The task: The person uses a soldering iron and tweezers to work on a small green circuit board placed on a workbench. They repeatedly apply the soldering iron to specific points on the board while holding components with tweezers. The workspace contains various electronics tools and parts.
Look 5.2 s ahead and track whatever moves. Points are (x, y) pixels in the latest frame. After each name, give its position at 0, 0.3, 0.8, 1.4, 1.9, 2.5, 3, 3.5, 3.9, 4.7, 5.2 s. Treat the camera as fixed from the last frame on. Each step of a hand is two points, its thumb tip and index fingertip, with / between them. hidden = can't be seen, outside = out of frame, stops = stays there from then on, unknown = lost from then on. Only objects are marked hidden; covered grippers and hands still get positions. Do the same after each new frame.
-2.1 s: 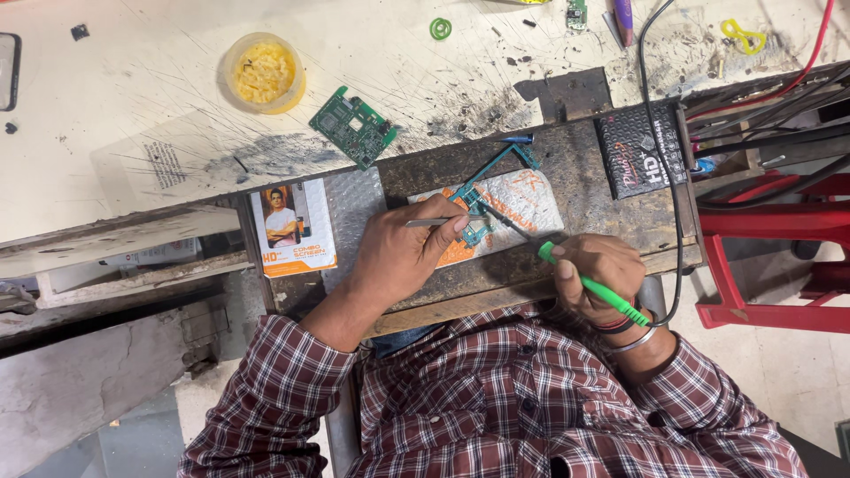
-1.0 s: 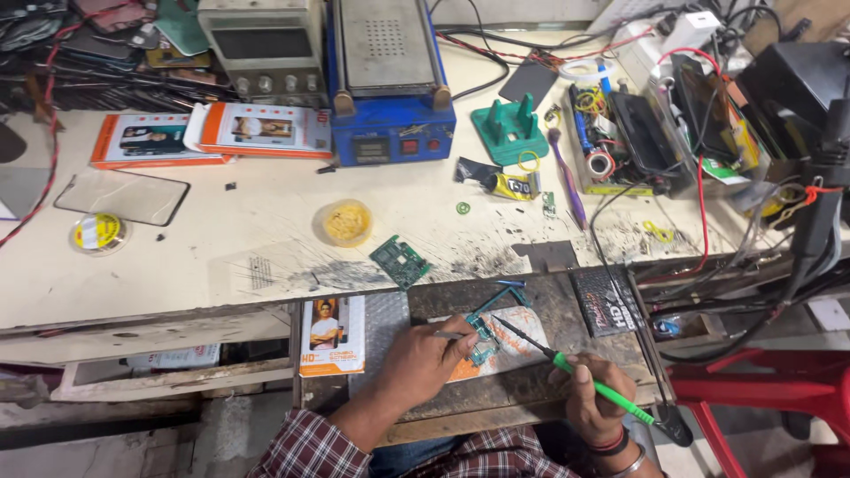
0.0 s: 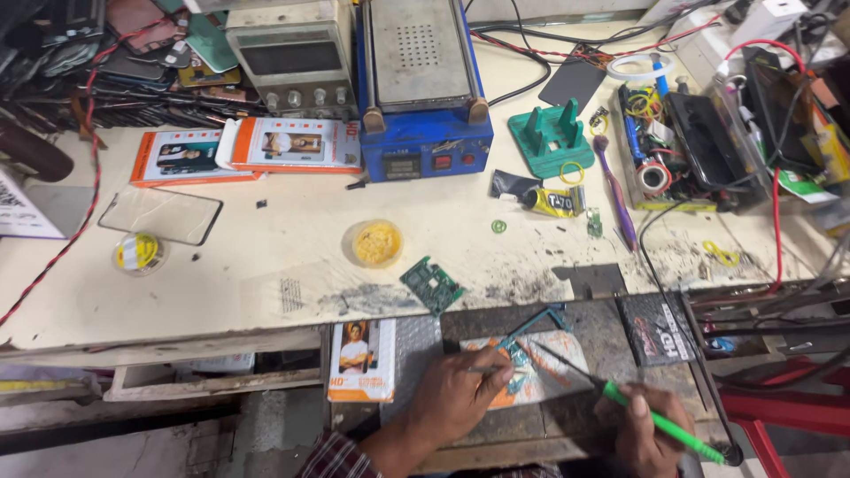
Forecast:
green-handled soldering iron: (631, 405) (602, 361) (600, 341) (585, 377) (614, 405) (612, 405) (601, 417) (594, 415) (591, 414) stops
metal tweezers: (489, 369) (464, 331) (478, 320) (471, 349) (460, 380) (461, 370) (457, 368) (460, 374) stops
left hand: (509, 372)/(501, 369) (484, 334)/(479, 330) (499, 323)/(490, 322) (497, 351)/(490, 351) (492, 380)/(484, 375) (486, 365)/(478, 363) (482, 362)/(475, 360) (485, 368)/(479, 368) stops
right hand: (640, 400)/(630, 392) (606, 352)/(597, 351) (601, 332)/(595, 331) (575, 372)/(580, 365) (607, 395)/(609, 390) (603, 396)/(610, 391) (590, 405)/(604, 406) (579, 399)/(596, 402) (577, 397)/(595, 402) stops

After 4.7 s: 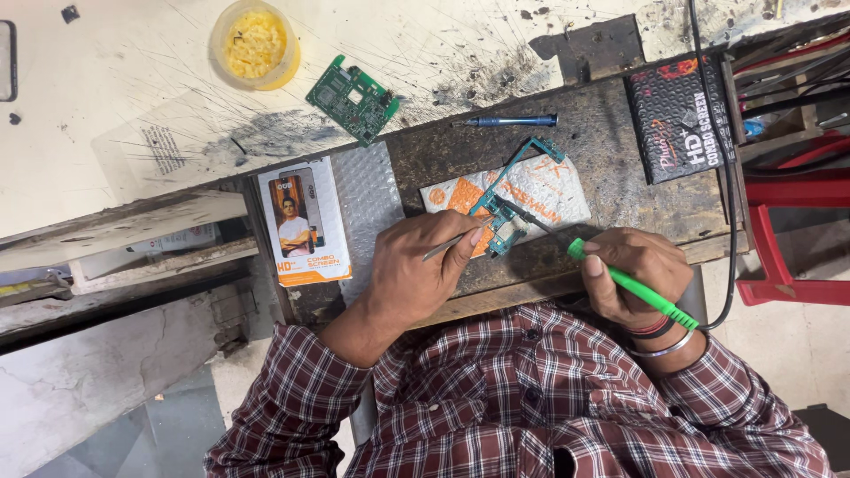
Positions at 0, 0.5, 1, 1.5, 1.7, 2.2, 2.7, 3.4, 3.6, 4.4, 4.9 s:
right hand: (585, 250)/(609, 254) (583, 249)/(605, 252) (575, 259)/(596, 260) (579, 245)/(599, 250) (575, 255)/(594, 258) (574, 258)/(593, 261) (578, 258)/(598, 263) (584, 253)/(605, 261) (577, 261)/(595, 268) stops

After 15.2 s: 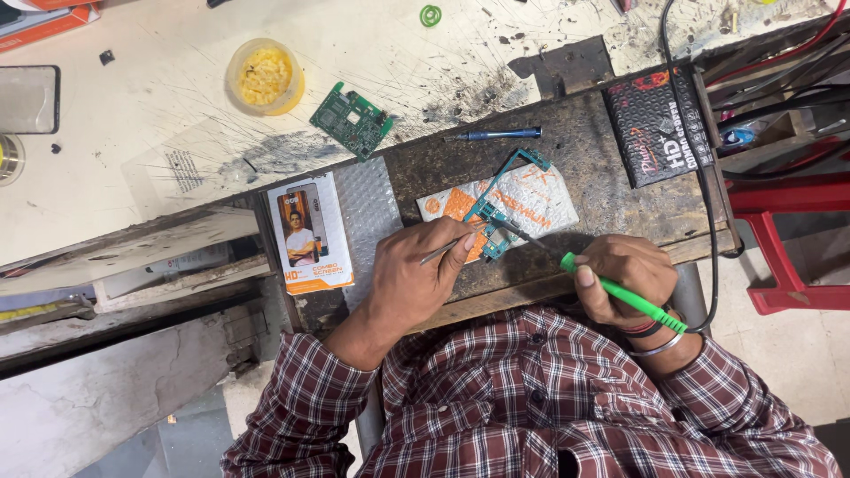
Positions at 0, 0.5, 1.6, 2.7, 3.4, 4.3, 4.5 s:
green-handled soldering iron: (592, 278) (594, 277) (596, 274) (598, 277) (594, 279) (592, 274) (609, 263)
right hand: (578, 261)/(600, 269) (580, 261)/(600, 267) (583, 257)/(604, 261) (583, 260)/(605, 264) (579, 263)/(597, 267) (580, 256)/(598, 264) (611, 256)/(618, 240)

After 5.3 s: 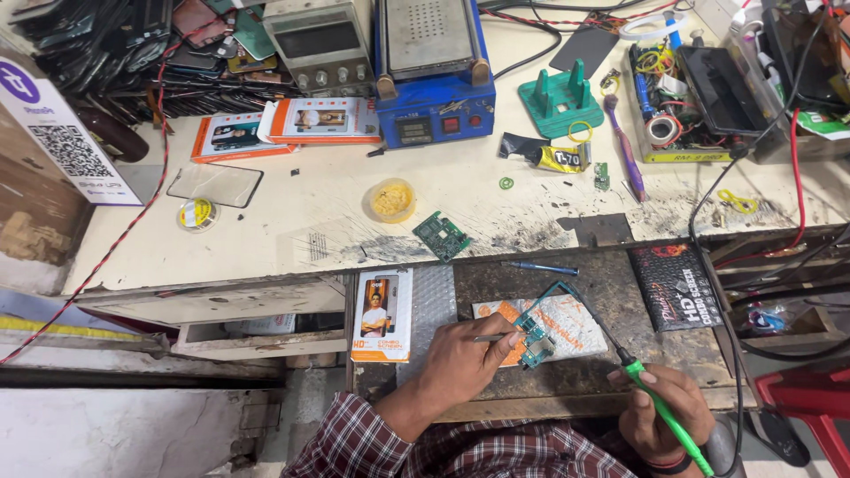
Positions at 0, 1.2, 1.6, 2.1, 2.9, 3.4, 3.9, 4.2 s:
green-handled soldering iron: (643, 385) (654, 401) (648, 395) (645, 392) (614, 383) (606, 375) (601, 373) (602, 370)
metal tweezers: (494, 337) (488, 344) (472, 337) (477, 344) (473, 334) stops
left hand: (518, 336)/(506, 340) (509, 341)/(503, 342) (494, 330)/(488, 333) (499, 342)/(490, 349) (495, 332)/(488, 335) stops
right hand: (642, 384)/(651, 374) (652, 401)/(657, 384) (645, 398)/(660, 381) (642, 397)/(654, 379) (607, 370)/(613, 369) (600, 363)/(602, 362) stops

